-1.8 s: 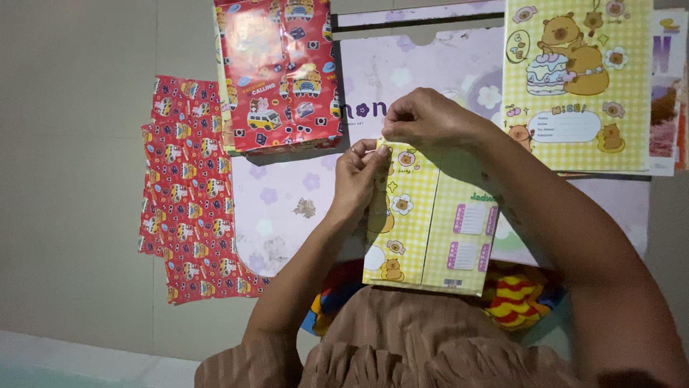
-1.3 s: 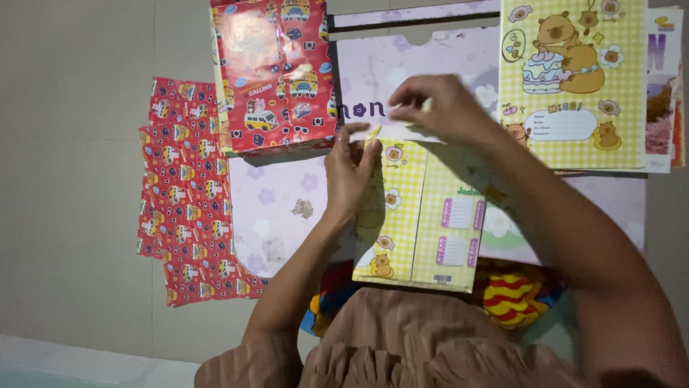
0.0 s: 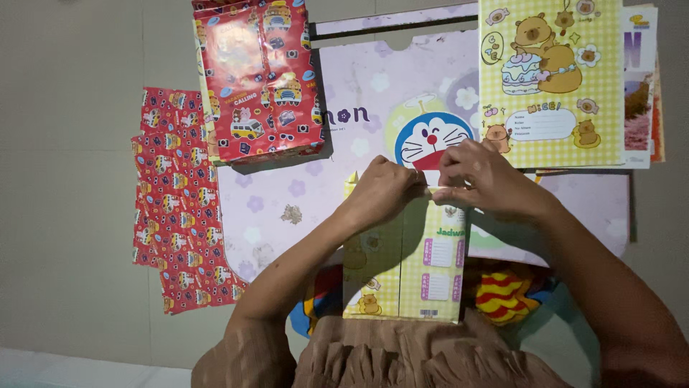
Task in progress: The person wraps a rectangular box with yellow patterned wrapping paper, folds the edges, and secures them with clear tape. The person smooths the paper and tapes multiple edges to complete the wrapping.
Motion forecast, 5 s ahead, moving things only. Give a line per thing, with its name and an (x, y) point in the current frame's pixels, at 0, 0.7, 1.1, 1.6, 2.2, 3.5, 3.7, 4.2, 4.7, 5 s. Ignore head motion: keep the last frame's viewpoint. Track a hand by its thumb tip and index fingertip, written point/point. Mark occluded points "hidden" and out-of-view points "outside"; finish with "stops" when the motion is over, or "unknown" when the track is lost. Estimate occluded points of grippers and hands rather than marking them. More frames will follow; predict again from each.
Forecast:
yellow gingham paper package: (406, 250) (403, 253) (399, 251) (397, 246) (397, 247) (404, 240) (405, 233) (382, 199) stops
left hand: (425, 193)/(420, 186) (415, 199)/(408, 198) (412, 197)/(406, 195) (406, 188)/(402, 182) (434, 189)/(425, 186) (402, 221)/(382, 183) (422, 231)/(396, 175) (453, 240)/(455, 174) (451, 242)/(451, 182) (426, 205)/(419, 155)
right hand: (437, 204)/(447, 189) (440, 207)/(449, 195) (442, 206)/(449, 188) (448, 180)/(447, 172) (443, 198)/(450, 183) (451, 178)/(461, 169) (461, 177)/(468, 173) (463, 207)/(460, 193) (478, 211)/(474, 183) (473, 181)/(466, 164)

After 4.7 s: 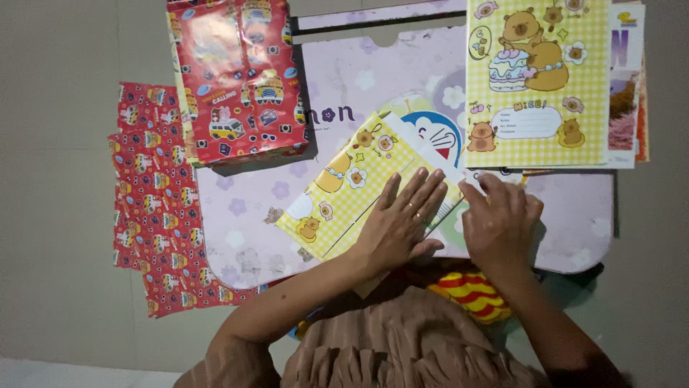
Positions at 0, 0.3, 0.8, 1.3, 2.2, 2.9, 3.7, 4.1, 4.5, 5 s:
yellow gingham paper package: (371, 202) (371, 201) (370, 204) (391, 214) (389, 223) (388, 228) (389, 233) (401, 212) stops
left hand: (441, 244)/(442, 184) (416, 207)/(408, 157) (388, 166)/(376, 123) (377, 148)/(383, 110) (399, 166)/(399, 148) (399, 176)/(395, 154) (397, 172)/(405, 161) (351, 136)/(363, 128) (348, 137)/(358, 130) (347, 152)/(358, 142)
right hand: (469, 212)/(464, 184) (463, 183)/(456, 165) (398, 137)/(387, 111) (458, 182)/(476, 162) (444, 158)/(452, 154) (441, 157)/(448, 156) (442, 176)/(438, 165) (456, 150)/(454, 137) (459, 147)/(454, 135) (466, 159)/(457, 144)

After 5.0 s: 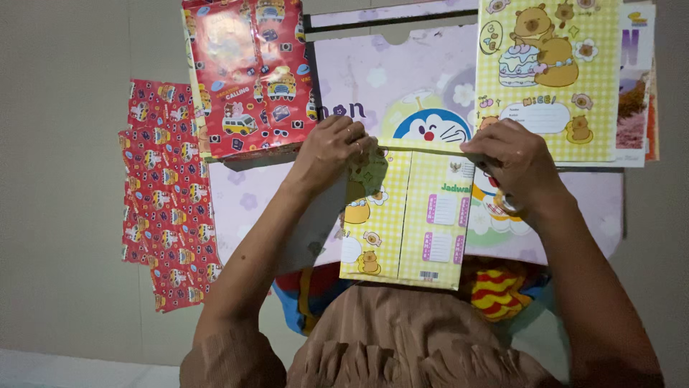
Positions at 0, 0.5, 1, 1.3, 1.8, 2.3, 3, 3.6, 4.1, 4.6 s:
small roll of clear tape: (508, 203) (508, 203) (508, 203) (508, 203) (508, 197) (447, 162) (408, 157) (430, 154) (403, 165) (394, 166)
left hand: (357, 151)/(368, 141) (369, 174)/(373, 136) (417, 203)/(406, 152) (417, 203)/(412, 152) (427, 210)/(407, 149) (426, 212)/(403, 146) (401, 150)/(392, 148) (389, 146)/(378, 152) (371, 153)/(361, 152) (350, 149)/(337, 117)
right hand: (475, 160)/(467, 146) (468, 170)/(468, 156) (459, 152)/(464, 139) (465, 150)/(465, 140) (510, 206)/(521, 184) (460, 177)/(458, 162) (428, 161)/(420, 150) (409, 151)/(433, 154) (390, 156)/(408, 154) (385, 155)/(404, 153)

